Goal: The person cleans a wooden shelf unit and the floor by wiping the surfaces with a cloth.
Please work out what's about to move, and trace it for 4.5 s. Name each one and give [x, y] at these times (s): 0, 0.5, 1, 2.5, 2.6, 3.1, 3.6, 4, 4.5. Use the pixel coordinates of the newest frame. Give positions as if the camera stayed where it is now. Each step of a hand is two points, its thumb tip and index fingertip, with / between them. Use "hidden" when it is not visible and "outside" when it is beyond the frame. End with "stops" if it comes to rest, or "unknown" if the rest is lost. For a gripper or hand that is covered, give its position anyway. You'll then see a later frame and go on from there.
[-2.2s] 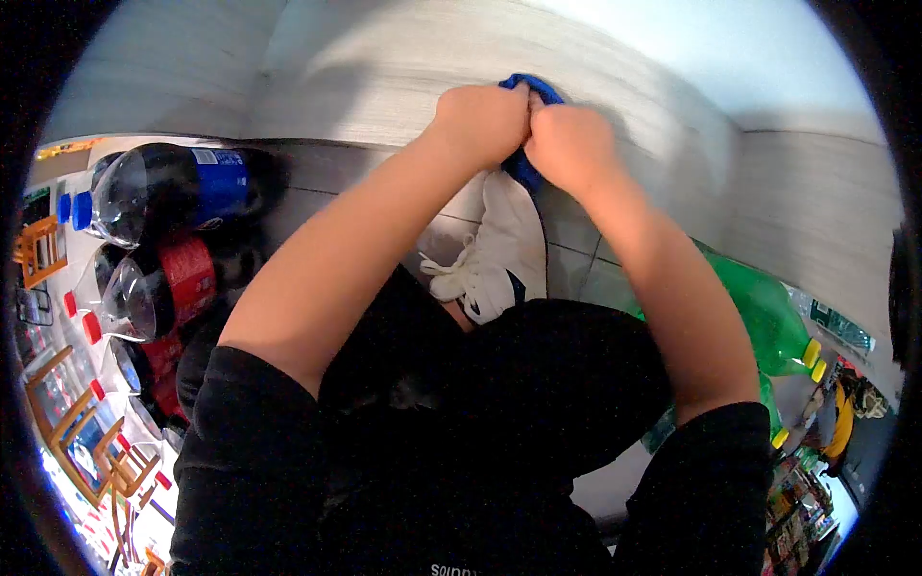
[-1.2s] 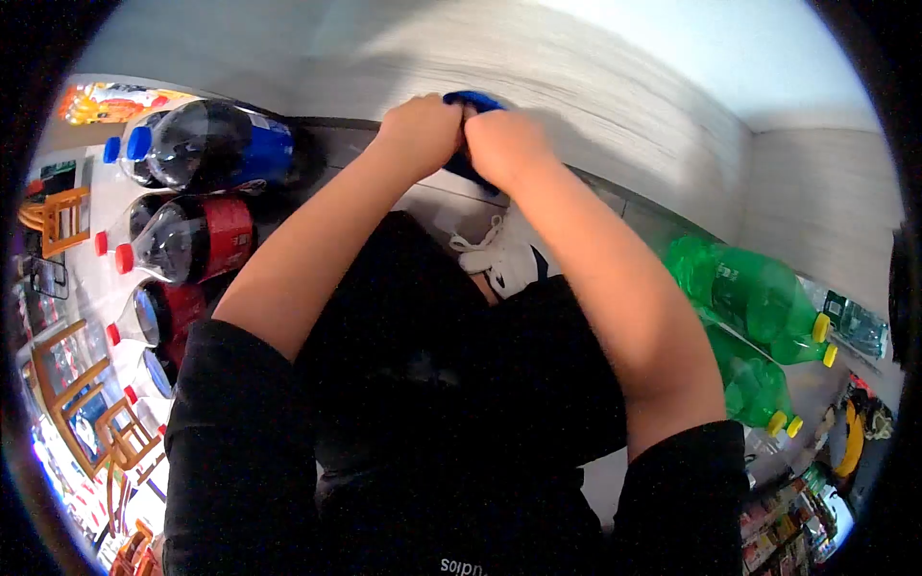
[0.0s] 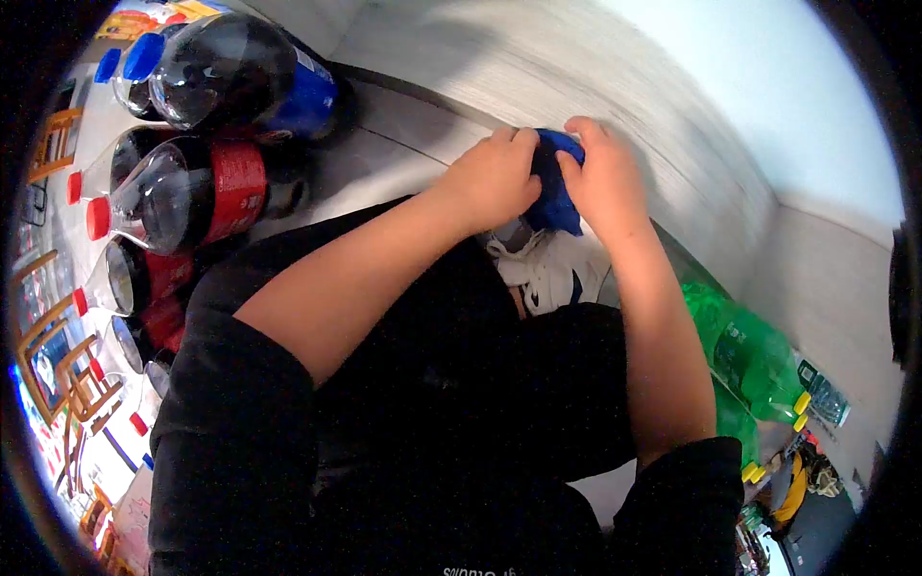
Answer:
blue cleaning cloth: [555, 180] [613, 170] [588, 145] [566, 164] [560, 156] [547, 139] [553, 151] [555, 152] [530, 142]
left hand: [530, 179]/[528, 145] [597, 203]/[592, 144] [592, 175]/[586, 183] [581, 184]/[601, 213] [577, 178]/[597, 205] [561, 163]/[586, 195] [565, 171]/[589, 205] [568, 169]/[591, 205] [542, 152]/[575, 189]
right hand: [565, 154]/[572, 133] [640, 124]/[623, 111] [585, 139]/[593, 102] [586, 177]/[571, 145] [582, 174]/[570, 140] [572, 156]/[560, 124] [575, 165]/[561, 131] [578, 172]/[567, 138] [552, 152]/[542, 121]

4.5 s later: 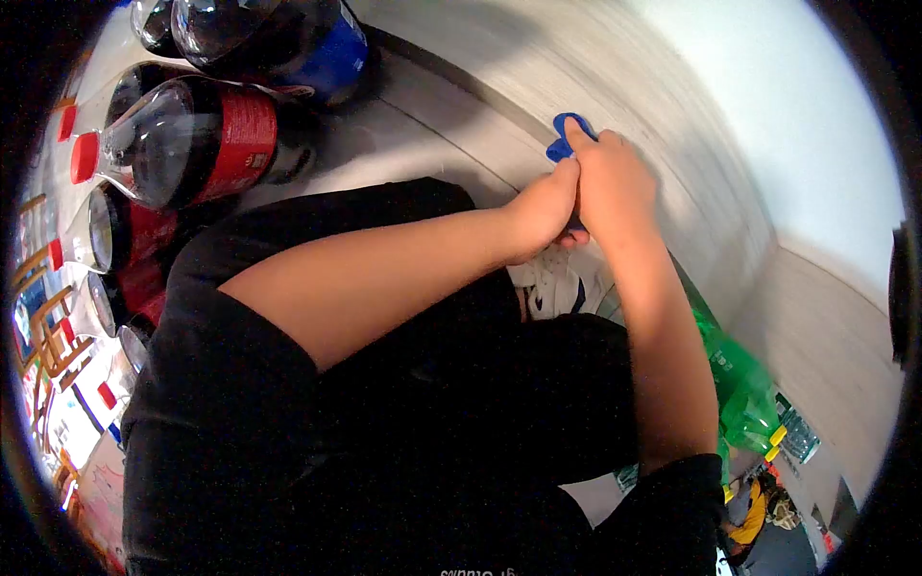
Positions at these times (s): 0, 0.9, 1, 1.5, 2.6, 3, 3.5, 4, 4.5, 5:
blue cleaning cloth: [560, 145] [550, 127] [558, 144] [550, 127] [552, 135] [553, 133] [550, 131] [558, 141] [578, 123] [562, 123]
left hand: [572, 158]/[598, 200] [563, 143]/[595, 189] [565, 151]/[598, 197] [561, 142]/[595, 184] [569, 153]/[596, 194] [566, 149]/[596, 191] [564, 148]/[592, 191] [571, 156]/[598, 200] [572, 145]/[598, 200] [570, 140]/[596, 196]
right hand: [580, 159]/[574, 127] [574, 145]/[562, 107] [581, 157]/[565, 118] [575, 143]/[559, 103] [578, 151]/[562, 111] [573, 149]/[569, 118] [575, 141]/[561, 105] [574, 154]/[572, 124] [568, 147]/[559, 120] [566, 139]/[565, 117]

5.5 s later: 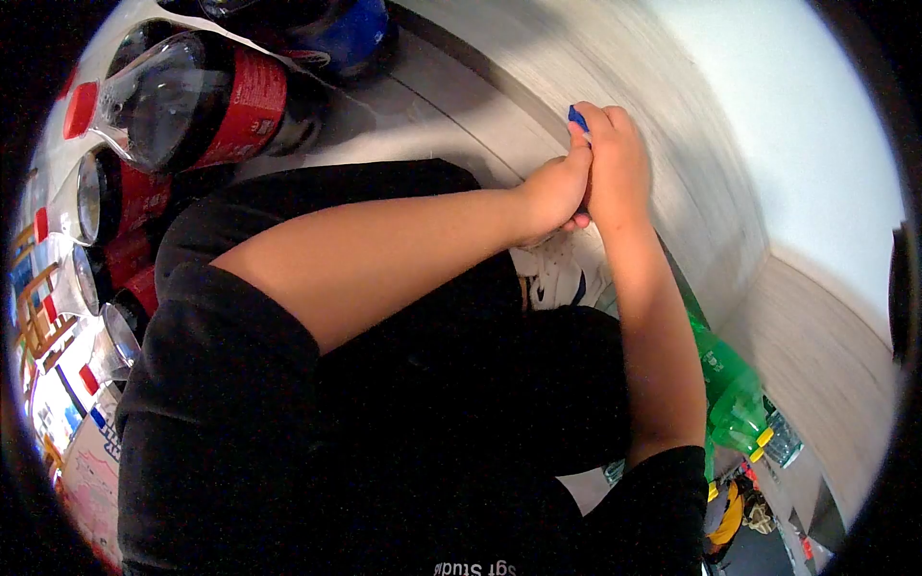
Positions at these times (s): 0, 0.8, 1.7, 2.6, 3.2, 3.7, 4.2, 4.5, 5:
blue cleaning cloth: [578, 118] [585, 106] [620, 147] [610, 68] [610, 107] [611, 107] [604, 78] [605, 100] [601, 75]
left hand: [583, 136]/[602, 192] [575, 133]/[601, 187] [617, 122]/[638, 153] [620, 130]/[634, 165] [622, 121]/[639, 154] [625, 123]/[641, 154] [629, 133]/[640, 164] [625, 122]/[639, 152] [625, 128]/[638, 159]
right hand: [576, 129]/[578, 107] [578, 132]/[571, 99] [611, 65]/[612, 52] [611, 68]/[614, 55] [616, 62]/[611, 50] [617, 59]/[614, 49] [611, 68]/[608, 56] [613, 56]/[605, 44] [614, 70]/[606, 58]

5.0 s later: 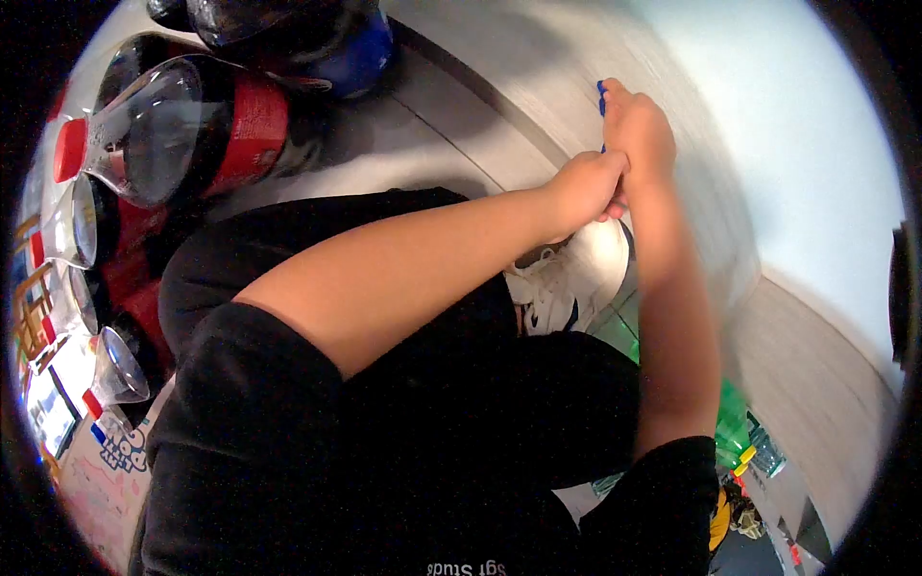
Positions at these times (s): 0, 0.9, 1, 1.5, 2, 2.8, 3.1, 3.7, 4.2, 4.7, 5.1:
blue cleaning cloth: [602, 104] [624, 173] [627, 163] [583, 118] [624, 116] [611, 123] [613, 150] [516, 73] [506, 62] [509, 55] [509, 75]
left hand: [623, 161]/[634, 191] [615, 170]/[621, 193] [614, 168]/[622, 191] [620, 203]/[617, 218] [608, 185]/[609, 190] [610, 190]/[605, 196] [609, 189]/[605, 195] [619, 200]/[624, 192] [621, 198]/[625, 193] [625, 199]/[623, 197] [618, 206]/[617, 198]
right hand: [615, 98]/[608, 84] [628, 90]/[621, 68] [635, 79]/[628, 60] [590, 108]/[578, 85] [615, 29]/[607, 12] [599, 36]/[592, 17] [593, 66]/[578, 44] [525, 90]/[494, 70] [522, 80]/[498, 66] [524, 56]/[500, 40] [520, 75]/[503, 58]

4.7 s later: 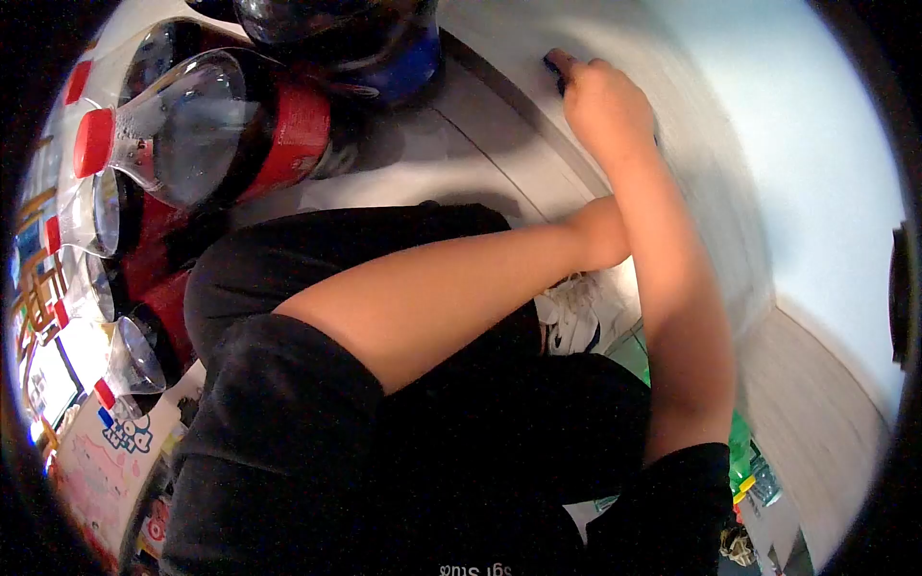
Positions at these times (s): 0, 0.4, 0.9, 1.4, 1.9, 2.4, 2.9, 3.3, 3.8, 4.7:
blue cleaning cloth: [558, 79] [557, 99] [560, 91] [539, 117] [557, 123] [548, 113] [542, 111] [551, 114] [563, 125] [670, 230]
left hand: [656, 233]/[654, 229] [649, 239]/[648, 231] [650, 239]/[647, 230] [651, 247]/[649, 237] [654, 240]/[654, 232] [653, 241]/[653, 229] [653, 250]/[654, 234] [649, 250]/[650, 232] [655, 235]/[657, 227] [608, 267]/[591, 256]
right hand: [573, 82]/[550, 62] [568, 101]/[551, 81] [573, 90]/[550, 66] [559, 105]/[532, 85] [568, 120]/[546, 97] [563, 110]/[540, 86] [558, 108]/[537, 84] [566, 109]/[542, 84] [572, 120]/[559, 97] [663, 216]/[677, 185]

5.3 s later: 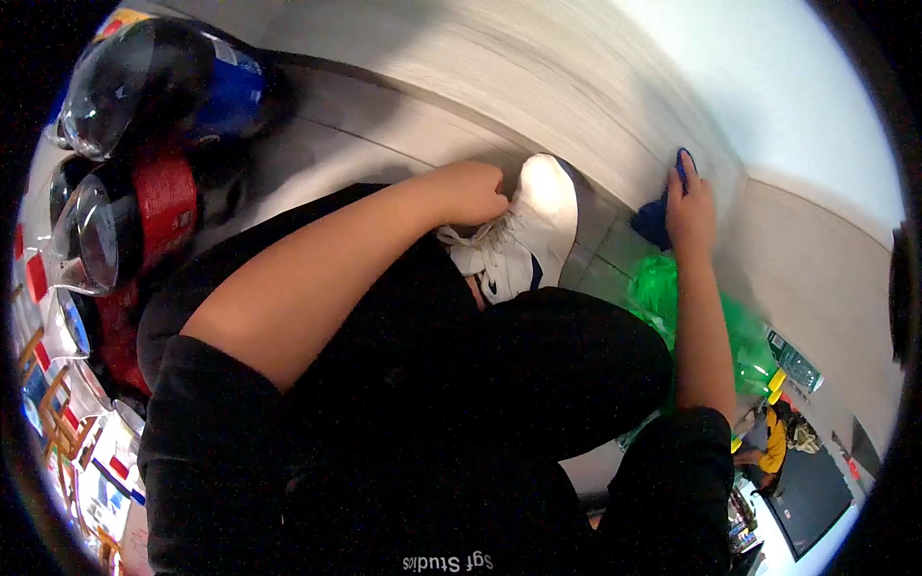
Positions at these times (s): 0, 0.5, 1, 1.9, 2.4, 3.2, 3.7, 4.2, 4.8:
blue cleaning cloth: [657, 216] [610, 169] [610, 165] [608, 168] [602, 211] [604, 209] [602, 203] [596, 195] [597, 185]
left hand: [500, 205]/[487, 197] [500, 211]/[490, 203] [491, 215]/[481, 207] [513, 155]/[543, 126] [495, 155]/[540, 115] [488, 159]/[536, 118] [478, 164]/[537, 117] [483, 160]/[537, 117] [488, 158]/[536, 117]
right hand: [672, 173]/[682, 153] [604, 185]/[598, 149] [608, 184]/[600, 153] [605, 180]/[597, 143] [604, 172]/[594, 137] [604, 159]/[595, 127] [602, 146]/[591, 112] [590, 136]/[578, 101] [593, 124]/[583, 91]

